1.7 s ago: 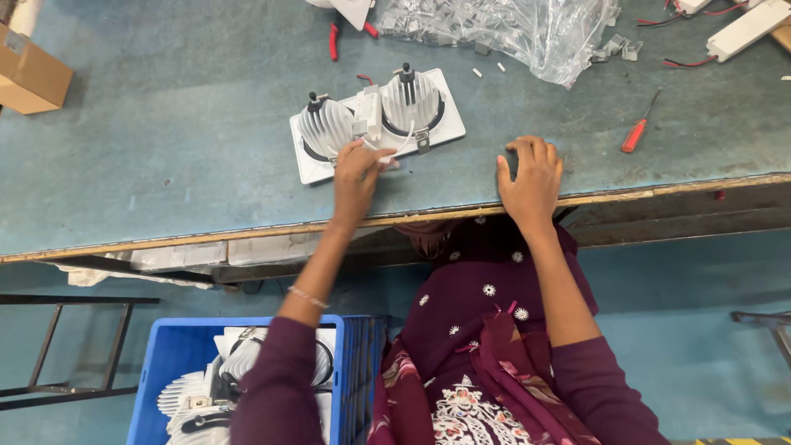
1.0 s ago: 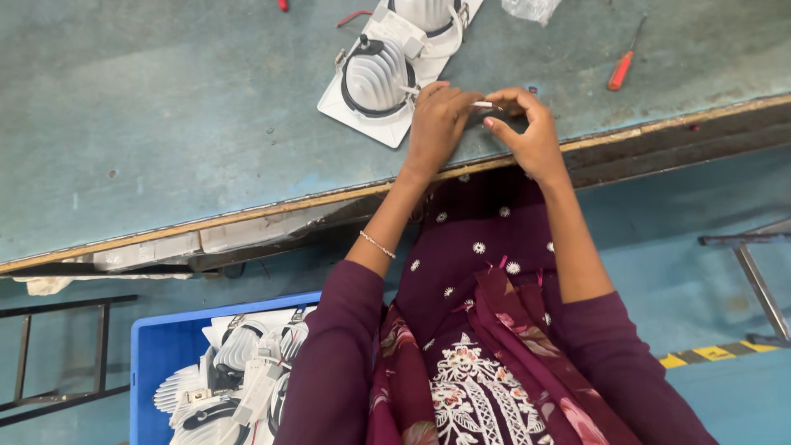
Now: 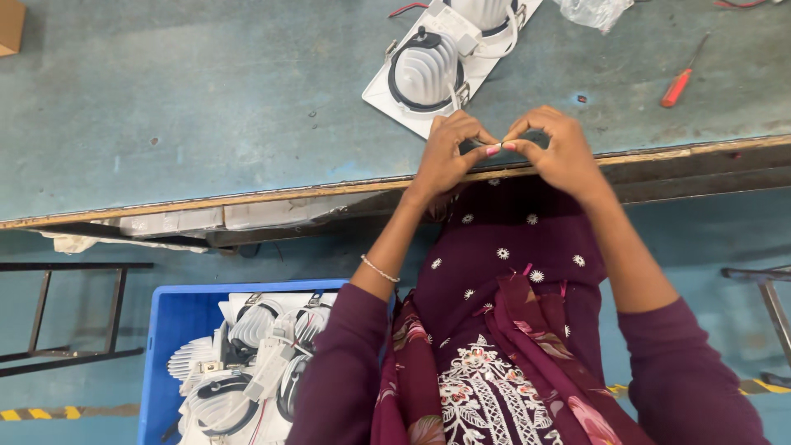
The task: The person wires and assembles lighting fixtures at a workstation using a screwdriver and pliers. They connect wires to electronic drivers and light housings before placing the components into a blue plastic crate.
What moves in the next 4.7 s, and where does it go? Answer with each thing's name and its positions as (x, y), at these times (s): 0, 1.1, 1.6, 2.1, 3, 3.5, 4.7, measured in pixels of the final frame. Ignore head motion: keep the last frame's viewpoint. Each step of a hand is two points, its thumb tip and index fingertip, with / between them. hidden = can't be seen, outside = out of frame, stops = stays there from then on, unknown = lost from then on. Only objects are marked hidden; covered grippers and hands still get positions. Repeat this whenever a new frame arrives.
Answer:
white twin-spot light fixture: (452, 37) (443, 29) (447, 27) (446, 31) (442, 18) (438, 8) (444, 3)
left hand: (496, 153)/(493, 147) (485, 141)/(481, 139) (489, 141)/(484, 144) (486, 147)/(485, 141) (489, 142)/(486, 137) (486, 135)/(482, 132) (492, 125)/(486, 120)
right hand: (507, 147)/(514, 141) (504, 150)/(499, 152) (499, 146)/(504, 143) (507, 149)/(499, 153) (510, 141)/(508, 147) (521, 145)/(522, 156) (502, 126)/(506, 143)

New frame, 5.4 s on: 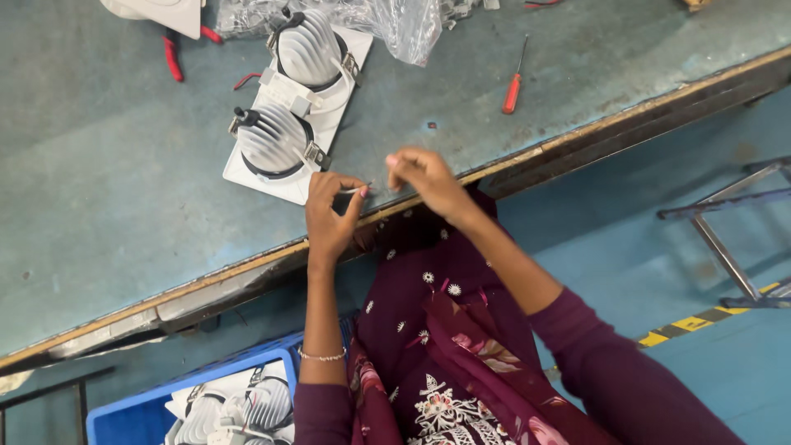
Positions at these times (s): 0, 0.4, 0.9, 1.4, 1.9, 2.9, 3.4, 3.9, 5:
white twin-spot light fixture: (297, 101) (296, 106) (291, 115) (282, 128) (276, 140) (297, 153) (301, 145) (297, 140) (299, 135)
red-handled screwdriver: (513, 90) (513, 90) (513, 90) (511, 112) (532, 63) (456, 91) (449, 142) (435, 149) (427, 146)
white LED driver with red and black leads: (549, 2) outside outside (413, 163) (413, 163) (422, 178) stops
left hand: (366, 189)/(359, 187) (369, 193)/(362, 191) (368, 195)/(360, 193) (353, 199)/(349, 198) (347, 201)/(347, 198) (381, 198)/(377, 196) (385, 197)/(378, 193) (384, 193)/(379, 190) (386, 187)/(381, 185)
right hand: (392, 160)/(395, 182) outside outside (514, 118)/(487, 102) (537, 76)/(526, 65) (434, 102)/(428, 101) (432, 123)/(453, 163) (415, 132)/(438, 162) (407, 128)/(429, 161)

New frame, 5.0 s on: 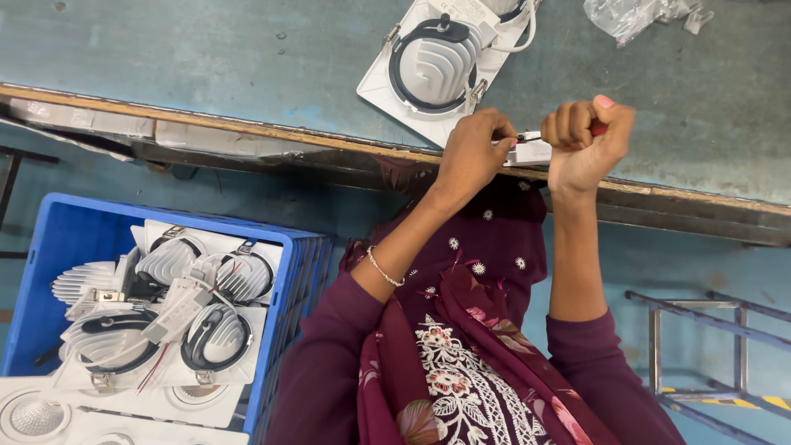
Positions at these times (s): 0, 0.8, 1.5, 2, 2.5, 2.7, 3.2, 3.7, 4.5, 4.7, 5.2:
white twin-spot light fixture: (467, 30) (456, 23) (458, 28) (450, 26) (452, 23) (449, 24) (457, 21) (467, 26) (467, 29) stops
left hand: (512, 142)/(508, 137) (514, 141)/(512, 132) (511, 148)/(515, 143) (508, 149)/(510, 145) (517, 145)/(511, 135) (516, 145)/(509, 134) (521, 149)/(519, 139) stops

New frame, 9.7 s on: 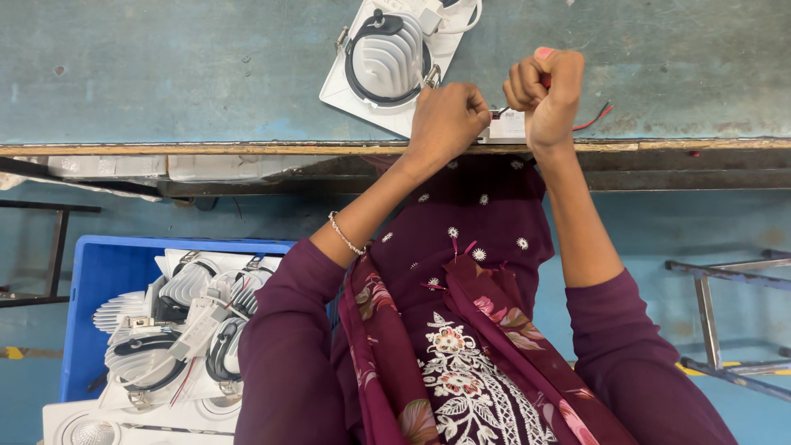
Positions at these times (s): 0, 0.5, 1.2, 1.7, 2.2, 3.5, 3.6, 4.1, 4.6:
red-handled screwdriver: (541, 84) (538, 84) (576, 80) (647, 57) (647, 29) stops
white LED driver with red and black leads: (509, 126) (507, 125) (516, 124) (531, 131) (530, 123) (531, 121) (529, 121) (526, 118) (521, 119)
small grey terminal cover: hidden hidden hidden outside outside outside outside (571, 29) (569, 51)
right hand: (550, 48)/(556, 90) (545, 47)/(552, 93) (586, 45)/(577, 94) (621, 58)/(635, 68) (639, 3)/outside outside outside (577, 54)/(565, 39) (564, 65)/(561, 26)

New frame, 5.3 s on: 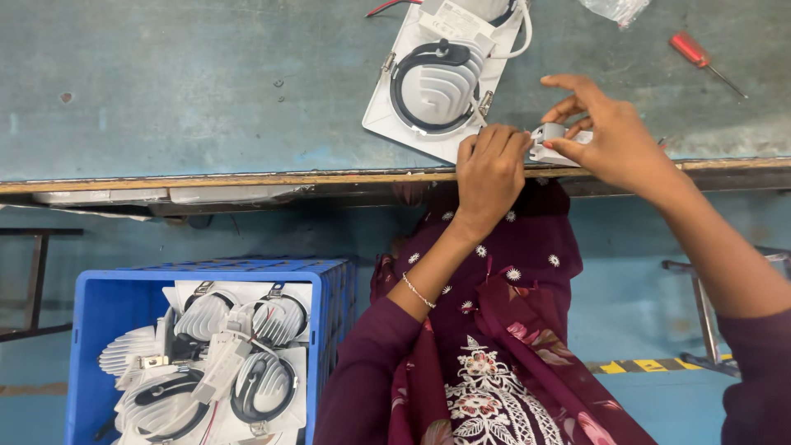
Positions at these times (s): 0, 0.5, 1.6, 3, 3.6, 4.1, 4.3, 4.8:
white twin-spot light fixture: (457, 35) (460, 34) (450, 20) (464, 27) (468, 18) (491, 13) stops
white LED driver with red and black leads: (569, 148) (563, 140) (576, 156) (609, 147) (599, 143) (614, 41) outside outside
small grey terminal cover: (551, 132) (548, 129) (551, 142) (586, 140) (576, 132) (602, 46) (537, 1) outside
left hand: (527, 143)/(525, 138) (527, 142)/(525, 133) (529, 146)/(524, 142) (566, 145)/(559, 125) (559, 141)/(559, 123) (372, 115)/(373, 97) (385, 111)/(382, 95) (560, 120)/(572, 94)
right hand: (546, 146)/(545, 82) (552, 145)/(538, 90) (539, 168)/(549, 126) (558, 151)/(581, 128) (554, 137)/(575, 118) (612, 54)/(597, 44) (548, 21)/(544, 15) outside

